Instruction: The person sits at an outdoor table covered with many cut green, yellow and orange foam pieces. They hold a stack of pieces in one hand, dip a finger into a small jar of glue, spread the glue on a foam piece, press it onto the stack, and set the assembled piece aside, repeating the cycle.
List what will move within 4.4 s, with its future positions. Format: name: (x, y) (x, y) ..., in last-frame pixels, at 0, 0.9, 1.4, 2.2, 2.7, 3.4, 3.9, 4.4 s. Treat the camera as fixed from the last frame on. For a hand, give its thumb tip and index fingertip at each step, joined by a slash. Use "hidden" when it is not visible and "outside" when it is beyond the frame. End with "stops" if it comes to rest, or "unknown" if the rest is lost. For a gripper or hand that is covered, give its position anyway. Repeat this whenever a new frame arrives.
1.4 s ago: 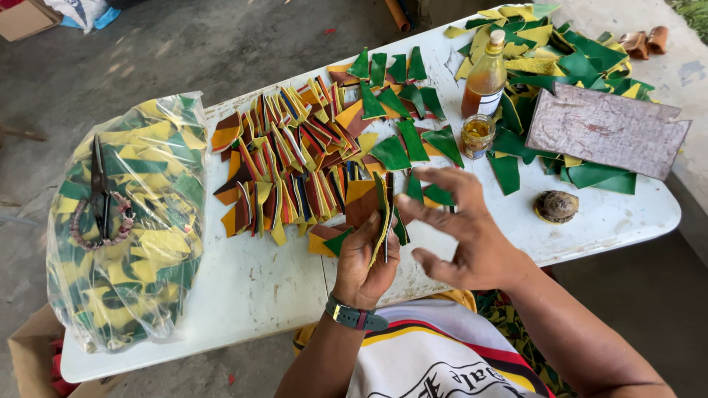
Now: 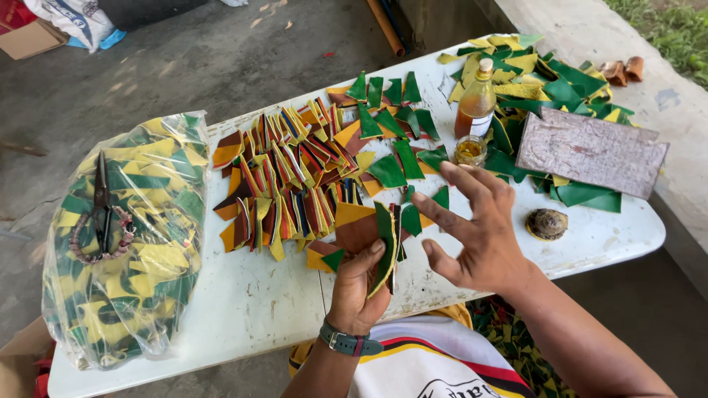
stack of green, yellow and brown foam pieces: (376, 241) (366, 232) (360, 235) (359, 231) (374, 241) (373, 245) (374, 231) (376, 236)
left hand: (378, 247)/(374, 217) (368, 244)/(366, 223) (374, 241)/(358, 215) (366, 238)/(362, 217) (381, 248)/(378, 223) (376, 253)/(379, 229) (379, 234)/(378, 212) (378, 240)/(376, 219)
right hand: (422, 246)/(413, 200) (420, 322)/(391, 266) (415, 281)/(400, 238) (418, 329)/(388, 278) (426, 270)/(407, 222) (483, 174)/(479, 152) (465, 171)/(462, 146) (436, 273)/(403, 221)

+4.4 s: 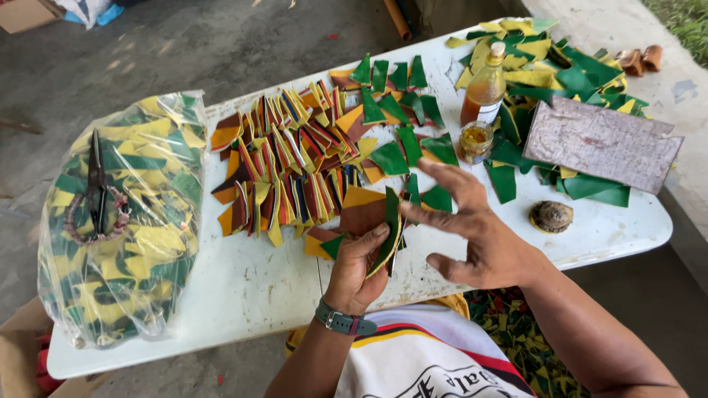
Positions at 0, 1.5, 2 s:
stack of green, yellow and brown foam pieces: (378, 223) (363, 220) (369, 232)
left hand: (380, 228)/(379, 206) (359, 225)/(365, 209) (364, 238)/(371, 215)
right hand: (439, 263)/(408, 209) (401, 292)/(385, 255) (413, 256)/(400, 214)

